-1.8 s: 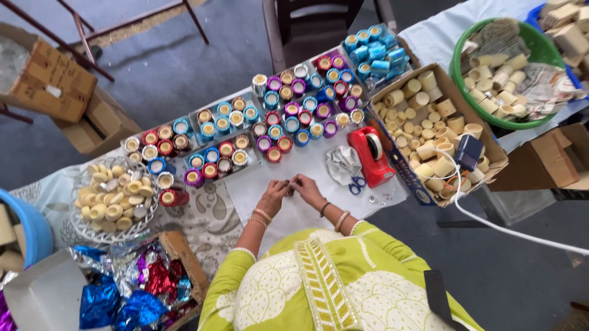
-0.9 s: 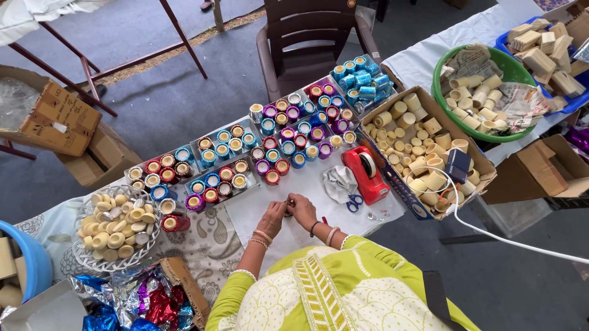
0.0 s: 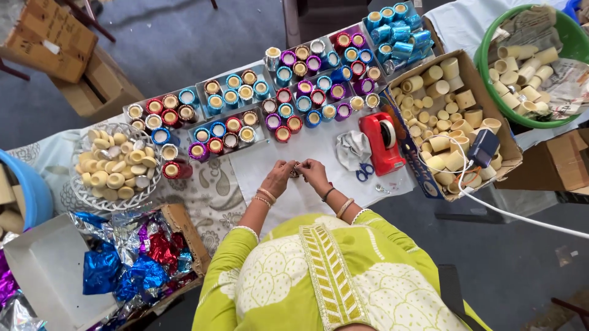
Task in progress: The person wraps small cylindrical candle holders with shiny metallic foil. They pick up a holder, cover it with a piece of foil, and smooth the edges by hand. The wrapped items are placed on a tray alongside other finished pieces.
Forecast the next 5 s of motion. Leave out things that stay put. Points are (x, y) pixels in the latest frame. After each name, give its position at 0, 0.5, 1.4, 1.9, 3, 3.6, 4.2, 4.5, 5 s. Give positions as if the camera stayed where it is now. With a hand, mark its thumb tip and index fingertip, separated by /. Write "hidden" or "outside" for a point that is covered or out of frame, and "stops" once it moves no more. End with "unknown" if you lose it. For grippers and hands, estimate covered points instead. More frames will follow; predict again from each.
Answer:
left hand: (285, 174)/(295, 162) (284, 175)/(295, 163) (287, 174)/(296, 164) (287, 175)/(296, 168) (287, 175)/(294, 170) (285, 174)/(295, 168) (295, 174)/(295, 158) (295, 169)/(292, 157) (299, 179)/(296, 163)
right hand: (296, 167)/(299, 169) (301, 162)/(301, 163) (297, 170)/(298, 168) (300, 169)/(303, 168) (296, 168)/(299, 163) (298, 171)/(304, 163) (314, 169)/(313, 170) (311, 178)/(312, 171) (302, 180)/(302, 159)

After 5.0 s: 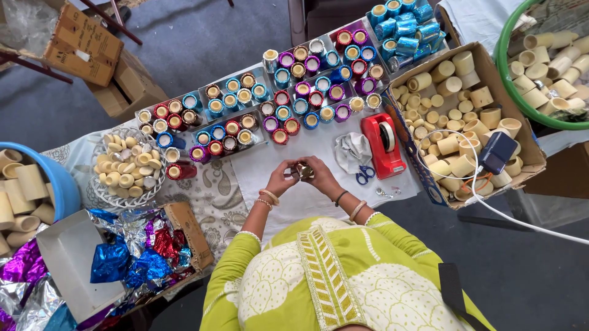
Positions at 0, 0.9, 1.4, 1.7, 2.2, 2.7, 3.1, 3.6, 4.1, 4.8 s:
left hand: (299, 179)/(297, 163) (296, 174)/(296, 164) (297, 173)/(295, 164) (292, 180)/(293, 172) (290, 180)/(296, 174) (291, 181)/(299, 174) (295, 169)/(296, 165) (296, 171)/(295, 170) (295, 168)/(295, 167) (298, 181)/(298, 175)
right hand: (299, 180)/(299, 159) (304, 173)/(304, 162) (307, 182)/(300, 178) (304, 182)/(298, 176) (304, 181)/(299, 168) (310, 174)/(302, 166) (302, 168)/(299, 163) (304, 172)/(301, 168) (302, 170)/(301, 164) (304, 179)/(301, 173)

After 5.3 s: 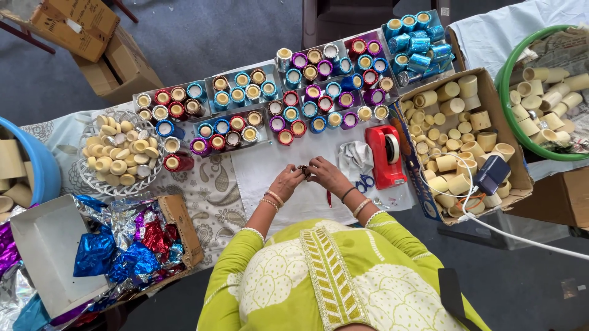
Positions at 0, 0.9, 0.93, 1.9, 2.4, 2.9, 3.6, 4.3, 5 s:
left hand: (297, 179)/(306, 175) (297, 178)/(302, 171) (297, 178)/(301, 170) (295, 175)/(300, 170) (303, 182)/(306, 172) (297, 174)/(309, 169) (304, 174)/(306, 172) stops
right hand: (309, 180)/(307, 171) (305, 179)/(305, 174) (306, 179)/(305, 174) (308, 178)/(307, 171) (321, 171)/(320, 163) (313, 176)/(307, 166) (310, 175)/(311, 171) (418, 172)/(420, 167) (409, 172)/(411, 172)

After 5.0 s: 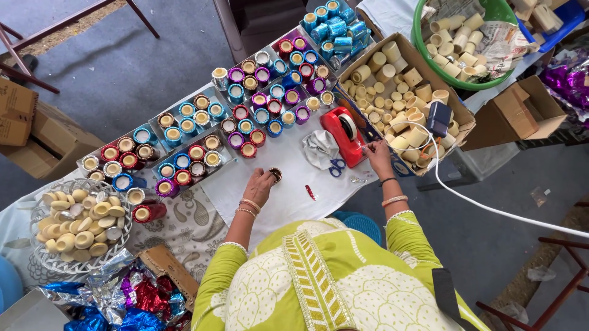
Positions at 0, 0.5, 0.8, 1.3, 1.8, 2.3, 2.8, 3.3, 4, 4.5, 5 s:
right hand: (363, 148)/(365, 148) (368, 150)/(369, 150) (367, 157)/(370, 155) (354, 175)/(354, 173) (276, 176)/(276, 174) (271, 178)/(273, 178) stops

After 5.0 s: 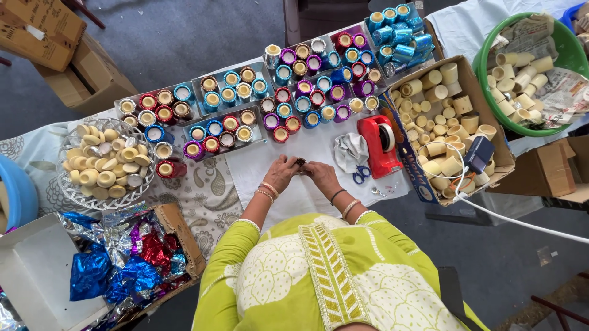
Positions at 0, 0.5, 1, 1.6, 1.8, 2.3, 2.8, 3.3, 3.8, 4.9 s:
left hand: (292, 171)/(301, 163) (296, 165)/(294, 158) (297, 165)/(296, 162) (292, 171)/(295, 166) (293, 171)/(296, 167) (291, 174)/(295, 165) (287, 172)/(292, 168) (269, 184)/(272, 175) (235, 211)/(236, 206) (161, 169)/(152, 165)
right hand: (302, 173)/(302, 171) (304, 162)/(303, 154) (303, 165)/(303, 162) (308, 170)/(305, 163) (305, 174)/(301, 168) (305, 175)/(302, 164) (303, 174)/(301, 168) (302, 175)/(300, 154) (300, 172)/(298, 160) (302, 184)/(301, 174)

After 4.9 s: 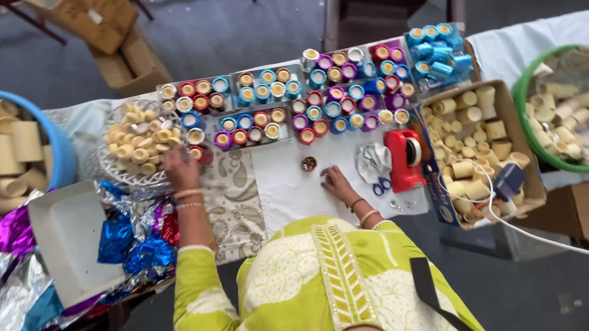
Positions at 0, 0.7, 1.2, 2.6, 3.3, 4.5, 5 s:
dark foil-wrapped candle holder: (308, 164) (308, 164) (307, 165) (306, 164) (275, 166) (331, 164) (346, 151)
small round silver-white insert: hidden (311, 164) (308, 164) (307, 164) (276, 165) (335, 162) (350, 148)
left hand: (191, 153)/(184, 149) (307, 171)/(314, 158) (306, 173)/(308, 163) (310, 176)/(308, 152) (283, 171)/(274, 151) (336, 171)/(339, 149) (312, 183)/(310, 162)
right hand: (322, 185)/(321, 175) (321, 186)/(321, 176) (321, 185)/(321, 176) (320, 186)/(320, 176) (317, 190)/(315, 181) (331, 175)/(337, 153) (344, 157)/(355, 140)

